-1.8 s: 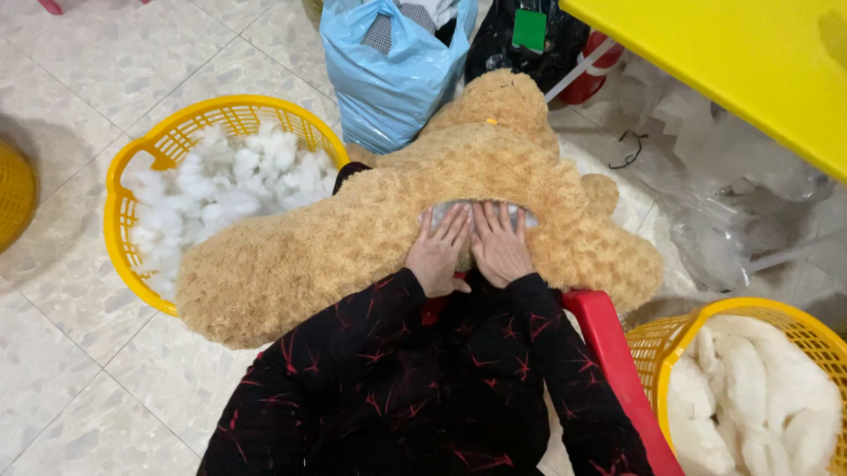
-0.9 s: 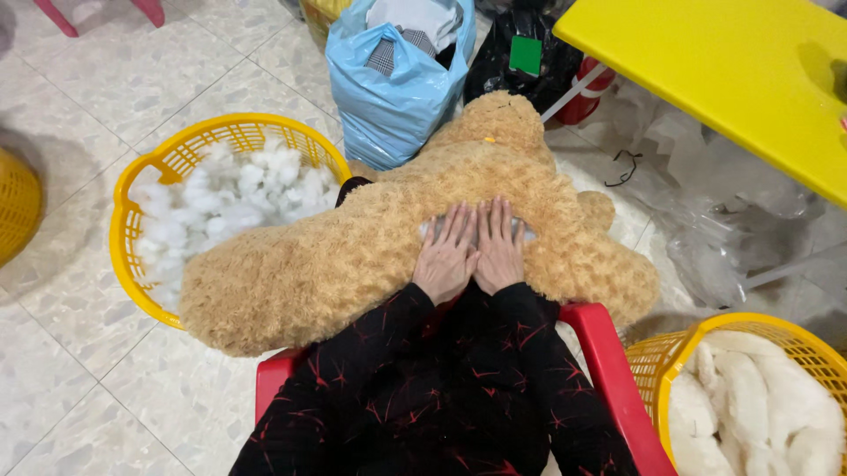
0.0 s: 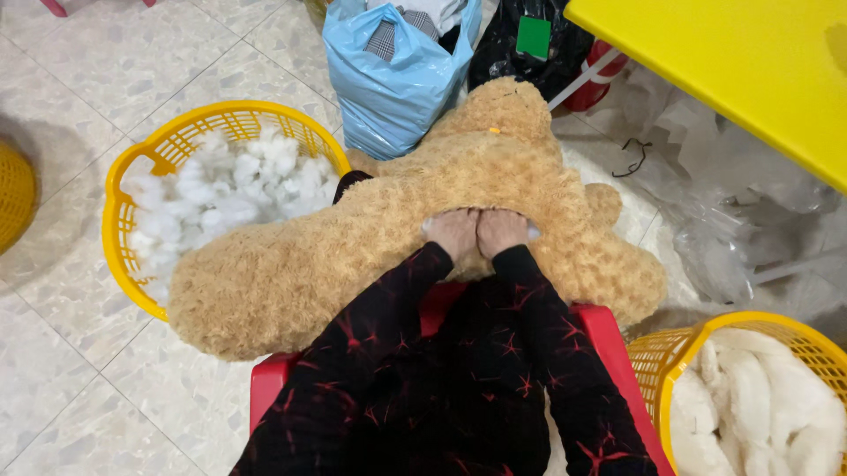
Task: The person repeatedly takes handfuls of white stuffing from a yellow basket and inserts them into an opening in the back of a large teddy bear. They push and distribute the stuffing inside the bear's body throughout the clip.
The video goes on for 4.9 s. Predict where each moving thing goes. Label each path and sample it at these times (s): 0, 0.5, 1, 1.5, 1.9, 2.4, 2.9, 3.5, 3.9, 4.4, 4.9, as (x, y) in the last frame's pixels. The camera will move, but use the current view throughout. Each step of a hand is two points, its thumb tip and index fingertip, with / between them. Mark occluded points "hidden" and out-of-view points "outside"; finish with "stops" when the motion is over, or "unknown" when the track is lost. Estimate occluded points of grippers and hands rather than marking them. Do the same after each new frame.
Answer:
large tan teddy bear: (430, 212) (410, 232) (425, 212) (425, 236) stops
handful of white stuffing: hidden hidden hidden hidden hidden (292, 210) (283, 171) (323, 128) (514, 221) (480, 257) (471, 248)
left hand: (485, 254)/(470, 221) (475, 246)/(461, 235) (487, 235)/(479, 212) (311, 128)/(301, 114) (290, 237)/(284, 224) (266, 207)/(269, 203) (274, 185)/(268, 179) (298, 135)/(292, 127) (476, 214)/(494, 202) (457, 289)/(449, 272) (464, 291)/(459, 264)
right hand: (482, 221)/(489, 226) (485, 217)/(487, 215) (504, 231)/(496, 205) (425, 187)/(432, 170) (305, 210)/(301, 202) (303, 194)/(307, 183) (263, 168)/(266, 168) (325, 151)/(322, 122) (503, 221)/(496, 212) (507, 293)/(497, 261) (473, 296)/(486, 262)

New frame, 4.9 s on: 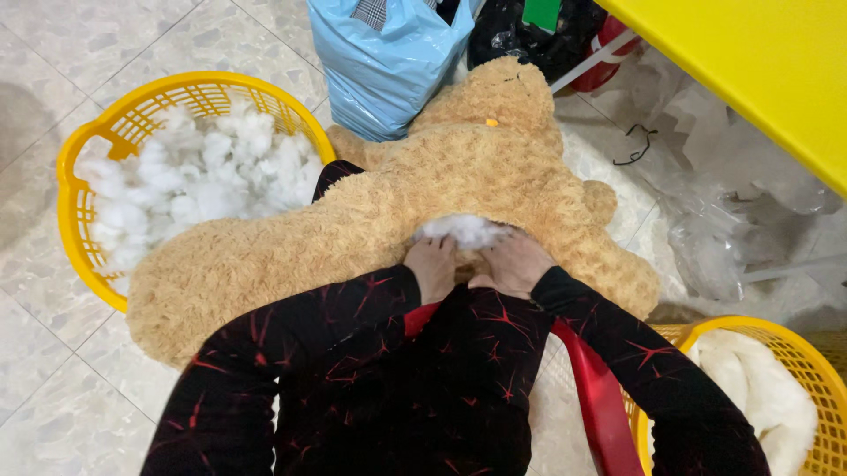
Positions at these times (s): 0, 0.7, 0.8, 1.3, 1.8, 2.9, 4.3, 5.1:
handful of white stuffing: (466, 231) (479, 220) (478, 214) (457, 219) hidden hidden hidden hidden
handful of white stuffing: hidden hidden hidden hidden hidden hidden (257, 137) (480, 218)
left hand: (456, 276)/(452, 247) (478, 270)/(479, 228) (480, 255)/(467, 237) (463, 246)/(456, 217) (451, 225)/(443, 215) (235, 180)/(231, 169) (192, 169)/(188, 155) (453, 266)/(471, 217)
right hand: (466, 283)/(482, 246) (481, 278)/(483, 245) (481, 248)/(480, 225) (498, 238)/(485, 211) (468, 205)/(472, 206) (279, 175)/(290, 168) (305, 104)/(306, 97) (469, 275)/(487, 248)

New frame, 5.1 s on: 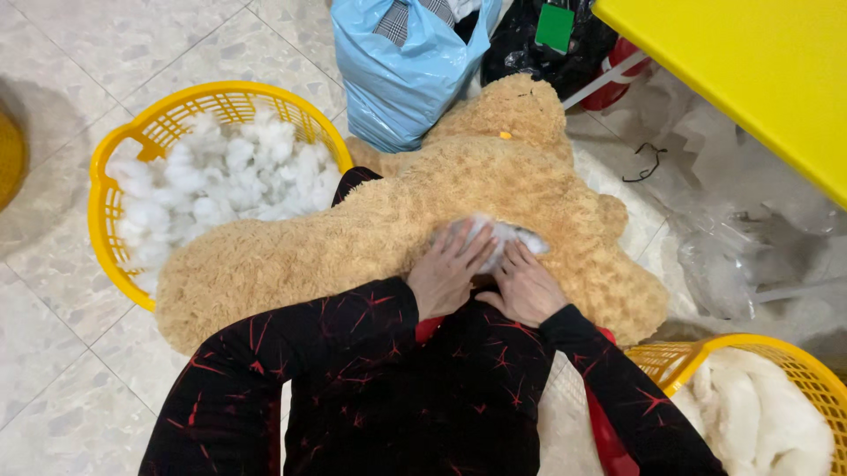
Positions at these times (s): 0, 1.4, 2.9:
large tan teddy bear: (430, 218) (443, 233) (443, 233)
left hand: (469, 287)/(488, 241) (198, 154)/(166, 139) (333, 150)/(324, 118)
right hand: (484, 296)/(501, 270) (287, 185)/(281, 178) (351, 143)/(350, 124)

